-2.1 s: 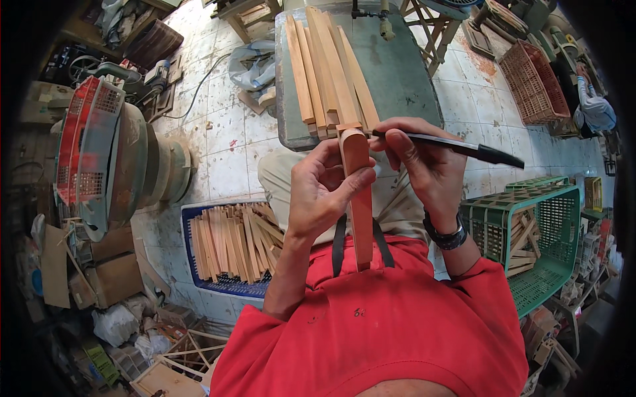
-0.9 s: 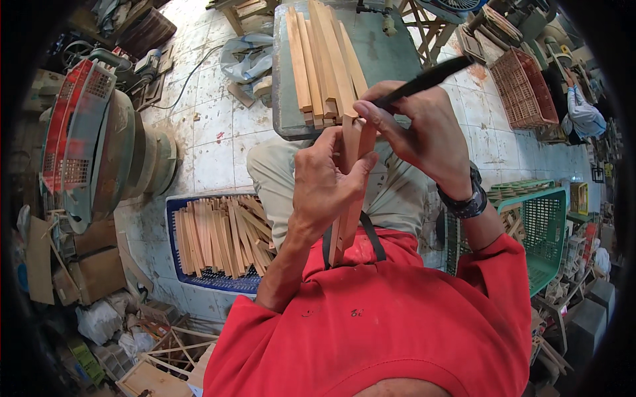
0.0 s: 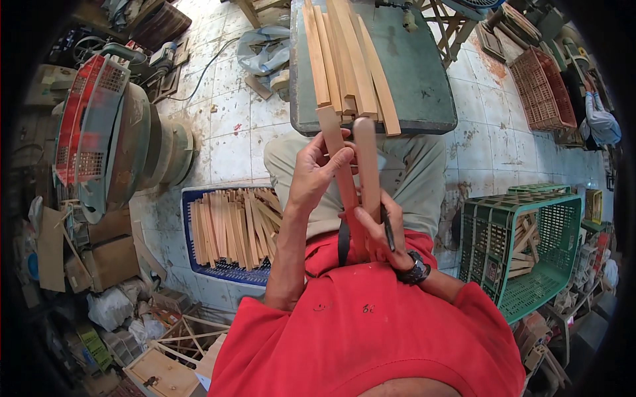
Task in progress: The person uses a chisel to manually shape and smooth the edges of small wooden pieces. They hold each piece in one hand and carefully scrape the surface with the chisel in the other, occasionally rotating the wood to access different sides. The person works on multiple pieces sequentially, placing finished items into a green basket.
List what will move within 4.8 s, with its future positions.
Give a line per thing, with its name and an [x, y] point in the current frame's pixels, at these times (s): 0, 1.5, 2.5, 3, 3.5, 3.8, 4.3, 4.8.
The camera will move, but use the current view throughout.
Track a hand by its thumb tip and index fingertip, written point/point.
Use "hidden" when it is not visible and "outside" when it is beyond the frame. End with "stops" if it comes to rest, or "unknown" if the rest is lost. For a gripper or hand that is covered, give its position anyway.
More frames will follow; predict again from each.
black pen: [388, 228] [466, 211] [378, 225] [375, 223] [370, 226] [378, 221] [381, 218] [377, 215]
round-ended wooden template: [370, 184] [476, 170] [353, 180] [357, 183] [350, 181] [349, 180] [346, 184] [346, 185]
flat wooden slat: hidden [373, 102] [344, 155] [340, 170] [337, 177] stops
left hand: [349, 149]/[348, 132] [389, 85]/[365, 60] [302, 92]/[336, 93] [344, 149]/[335, 98] [335, 158]/[326, 112] [330, 153]/[321, 111] [321, 151]/[312, 113] [315, 141]/[315, 114]
right hand: [357, 207]/[358, 191] [461, 177]/[469, 160] [354, 214]/[364, 171] [350, 205]/[354, 169] [345, 206]/[350, 170] [347, 204]/[342, 178] [353, 200]/[336, 184] [348, 199]/[336, 181]

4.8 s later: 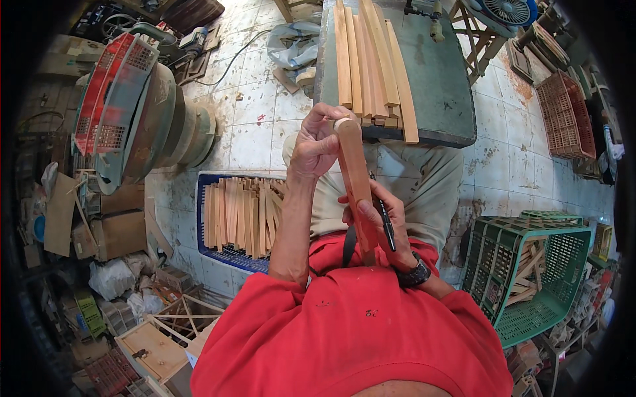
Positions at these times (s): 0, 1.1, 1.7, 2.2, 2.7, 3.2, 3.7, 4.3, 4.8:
black pen: [385, 220] [380, 221] [437, 151] [436, 130] [447, 100] [418, 92] [468, 115] [462, 168] [464, 212]
round-ended wooden template: [358, 187] [354, 186] [359, 194] [360, 192] [364, 186] [361, 194] [358, 175] [444, 140] [456, 174]
flat wooden slat: [348, 179] [344, 171] [349, 179] [352, 181] [354, 188] [351, 196] [350, 176] [411, 170] [364, 155]
left hand: [333, 140]/[335, 114] [353, 152]/[347, 143] [362, 158]/[354, 143] [364, 157]/[358, 141] [378, 145]/[364, 135] [378, 146]/[364, 138] [362, 132]/[354, 124] [387, 224]/[389, 168] [361, 171]/[314, 107]
right hand: [359, 201]/[349, 181] [359, 199]/[354, 177] [378, 136]/[371, 116] [373, 128]/[368, 117] [374, 109]/[376, 102] [359, 118]/[369, 112] [419, 100]/[406, 103] [441, 134]/[431, 125] [450, 181]/[446, 167]

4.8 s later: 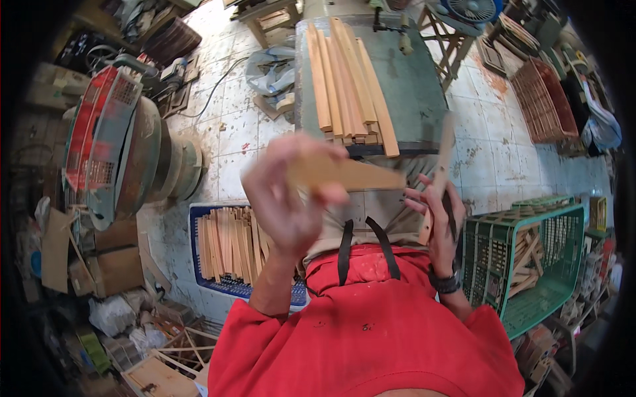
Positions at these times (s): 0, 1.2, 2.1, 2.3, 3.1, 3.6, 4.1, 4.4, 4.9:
black pen: [449, 213] [388, 247] [391, 257] [392, 257] [388, 256] [388, 254] [392, 251] [400, 236] [458, 140]
round-ended wooden template: [437, 179] [354, 201] [340, 209] [339, 207] [338, 208] [339, 204] [347, 200] [347, 182] [357, 186]
flat wooden slat: [343, 176] [341, 192] [328, 201] [329, 201] [325, 192] [326, 187] [334, 181] [332, 160] [346, 170]
left hand: [343, 191]/[294, 137] [338, 157]/[326, 122] [303, 175]/[305, 142] [301, 173]/[305, 141] [303, 176]/[296, 105] [301, 169]/[311, 109] [348, 168]/[338, 150] [344, 145]/[333, 127] [366, 153]/[354, 125]
right hand: [432, 186]/[427, 174] [353, 225]/[347, 206] [351, 244]/[338, 224] [351, 244]/[339, 225] [350, 245]/[338, 227] [351, 239]/[340, 221] [354, 233]/[345, 215] [359, 208]/[348, 188] [392, 122]/[382, 112]

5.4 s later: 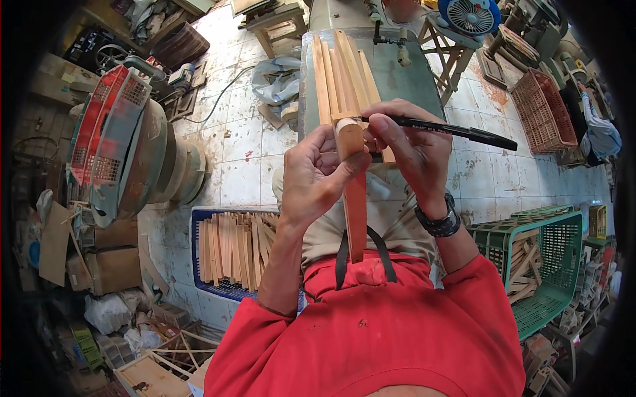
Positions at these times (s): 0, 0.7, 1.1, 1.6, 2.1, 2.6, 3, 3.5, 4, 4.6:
black pen: [439, 129] [456, 119] [422, 107] [409, 106] [450, 167] hidden hidden hidden [393, 211] [384, 259]
round-ended wooden template: [355, 191] [351, 193] [350, 197] [343, 207] [346, 199] [444, 195] [548, 274] [545, 216] [377, 146] [351, 200]
flat wooden slat: [345, 181] [341, 196] [337, 201] [330, 214] [337, 194] [435, 212] [533, 281] hidden hidden hidden
flat wooden slat: [373, 89] [373, 89] [373, 89] [373, 89] [373, 89] [373, 89] [377, 91] [389, 113] [364, 123] [340, 189]
left hand: [367, 158]/[357, 130] [368, 157]/[354, 142] [360, 159]/[350, 140] [362, 162]/[345, 154] [355, 153]/[344, 139] [381, 133]/[361, 115] [401, 150]/[393, 134] [401, 151]/[390, 134] [377, 225]/[366, 184] [332, 160]/[316, 120]
right hand: [373, 119]/[367, 114] [387, 107]/[384, 102] [360, 119]/[365, 117] [349, 127]/[358, 125] [407, 116]/[399, 111] [425, 215]/[442, 201] [548, 270]/[543, 273] [527, 223]/[530, 217] [370, 189]/[384, 170] [353, 233]/[358, 208]

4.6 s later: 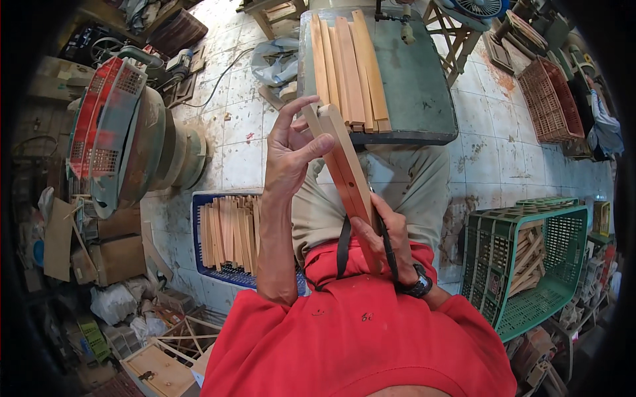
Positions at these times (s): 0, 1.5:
round-ended wooden template: [352, 184] [331, 198]
flat wooden slat: [335, 174] [305, 182]
left hand: [330, 141]/[313, 99] [295, 177]/[293, 125]
right hand: [354, 218]/[360, 192] [347, 244]/[339, 210]

